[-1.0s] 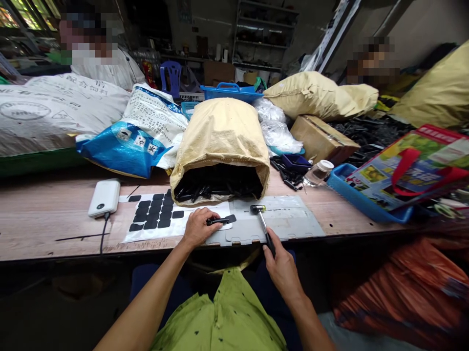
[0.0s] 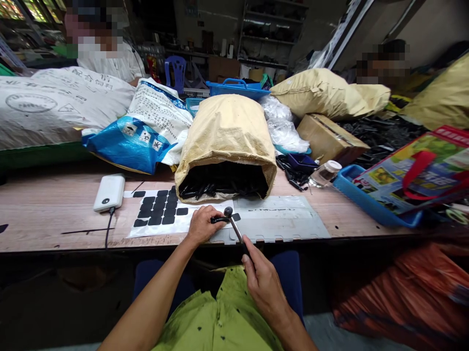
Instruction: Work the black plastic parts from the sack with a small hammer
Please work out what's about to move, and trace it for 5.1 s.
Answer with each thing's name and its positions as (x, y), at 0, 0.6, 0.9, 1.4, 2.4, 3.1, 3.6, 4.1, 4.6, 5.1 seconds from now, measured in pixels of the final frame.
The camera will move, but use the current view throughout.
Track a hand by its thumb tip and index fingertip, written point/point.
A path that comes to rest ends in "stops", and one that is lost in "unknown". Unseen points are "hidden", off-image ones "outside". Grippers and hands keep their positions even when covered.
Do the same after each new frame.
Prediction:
small hammer: (237, 233) (263, 227) (270, 226) stops
black plastic part: (218, 218) (223, 220) (223, 220) (223, 219) (221, 220) (215, 254) hidden hidden hidden hidden
left hand: (223, 221)/(224, 218) (223, 223)/(224, 217) (224, 222)/(224, 218) (224, 222)/(223, 217) (223, 221)/(221, 217) (215, 260)/(216, 262) (222, 283)/(220, 278) (216, 290)/(218, 287) (236, 256)/(239, 250) (216, 185)/(212, 183)
right hand: (247, 257)/(242, 235) (272, 250)/(270, 233) (279, 250)/(276, 232) stops

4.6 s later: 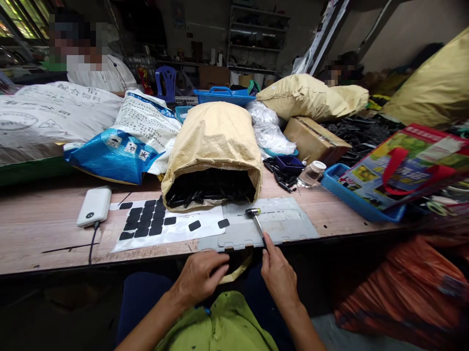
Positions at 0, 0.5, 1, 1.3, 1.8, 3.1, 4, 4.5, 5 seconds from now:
small hammer: (259, 226) (260, 226) (261, 227) (260, 227) (231, 238) (259, 228) (266, 223) stops
black plastic part: hidden hidden (214, 224) (212, 225) (210, 225) (214, 225) (211, 223) (228, 274) hidden
left hand: (223, 262)/(228, 256) (204, 191)/(200, 189) (214, 225)/(211, 223) (213, 227)/(211, 223) (212, 228)/(211, 222) (213, 229)/(211, 224) (212, 225)/(211, 224) (222, 273)/(228, 269) (202, 273)/(207, 269)
right hand: (267, 252)/(265, 233) (267, 252)/(265, 233) (266, 252)/(266, 233) (267, 249)/(266, 232) (237, 255)/(234, 235) (267, 241)/(261, 227) (264, 211)/(267, 217) stops

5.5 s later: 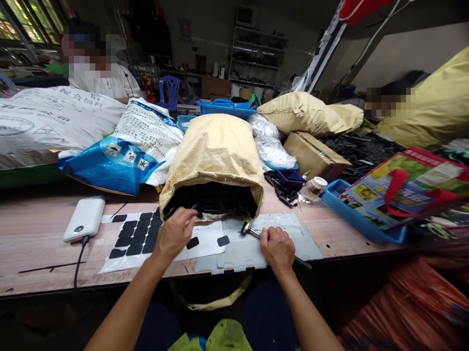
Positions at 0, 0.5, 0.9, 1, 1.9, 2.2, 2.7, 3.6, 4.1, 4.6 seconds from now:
small hammer: (268, 243) (269, 244) (270, 243) (270, 243) (238, 251) (227, 254) (237, 255) (268, 234) stops
black plastic part: hidden (189, 201) (215, 241) (214, 241) (212, 241) (208, 239) (212, 241) (225, 288) hidden hidden
left hand: (196, 219)/(199, 216) (187, 200)/(193, 195) (216, 244)/(219, 235) (216, 245)/(217, 233) (214, 244)/(214, 238) (213, 244)/(213, 240) (214, 244)/(215, 238) (222, 290)/(226, 284) (200, 299)/(207, 287) (207, 287)/(210, 286)
right hand: (266, 229)/(268, 235) (266, 229)/(269, 235) (266, 229)/(268, 235) (266, 229)/(268, 235) (240, 251)/(234, 239) (226, 257)/(219, 240) (237, 254)/(230, 238) (260, 234)/(255, 229) stops

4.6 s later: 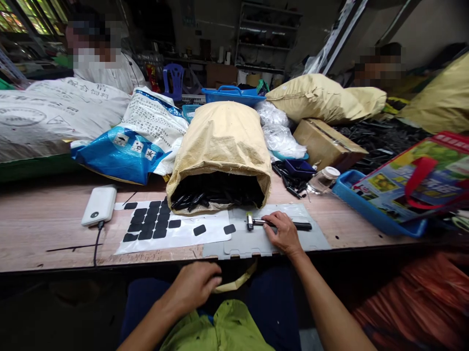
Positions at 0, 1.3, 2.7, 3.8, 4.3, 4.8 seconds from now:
small hammer: (276, 224) (275, 224) (263, 234) (272, 226) stops
left hand: (214, 272)/(218, 271) (221, 234)/(219, 228) (219, 234)/(220, 228) unknown
right hand: (267, 224)/(263, 220) (266, 223)/(264, 221) (254, 232)/(246, 221) (260, 224)/(257, 219) stops

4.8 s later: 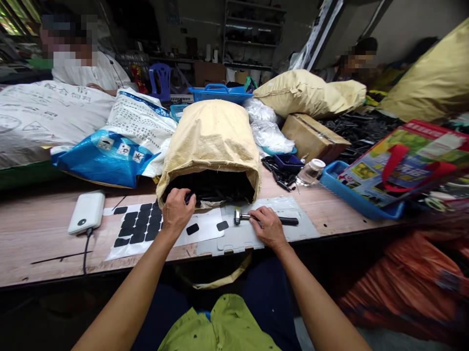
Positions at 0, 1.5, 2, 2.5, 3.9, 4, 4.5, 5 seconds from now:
small hammer: (264, 219) (258, 221) (240, 237) (258, 224) (260, 218) stops
black plastic part: (188, 197) (212, 227) (209, 227) (213, 226) hidden hidden hidden hidden
left hand: (194, 194)/(190, 191) (213, 231)/(212, 225) (213, 230)/(212, 227) (213, 231)/(213, 226) (209, 279)/(217, 270) (215, 285)/(223, 280) (181, 204)/(178, 204) (183, 210)/(179, 209)
right hand: (252, 218)/(249, 215) (246, 218)/(241, 214) (231, 232)/(218, 223) (246, 221)/(238, 214) (248, 218)/(244, 214) stops

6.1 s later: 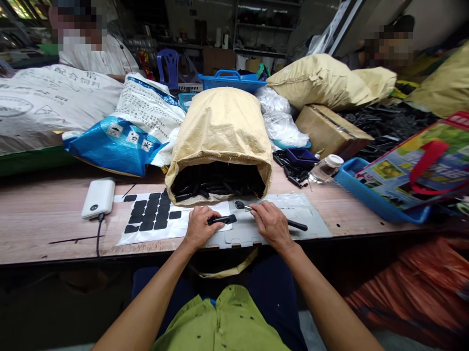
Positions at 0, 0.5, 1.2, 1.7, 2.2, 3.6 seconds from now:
small hammer: (268, 215) (249, 229) (268, 215) stops
black plastic part: (221, 220) (217, 218) (221, 220) (233, 268) hidden hidden
left hand: (222, 223)/(221, 218) (222, 223)/(219, 218) (221, 223)/(220, 219) (233, 266)/(237, 262) (214, 270)/(218, 261) (182, 186)/(176, 186)
right hand: (252, 212)/(248, 207) (237, 222)/(227, 213) (254, 212)/(249, 209) stops

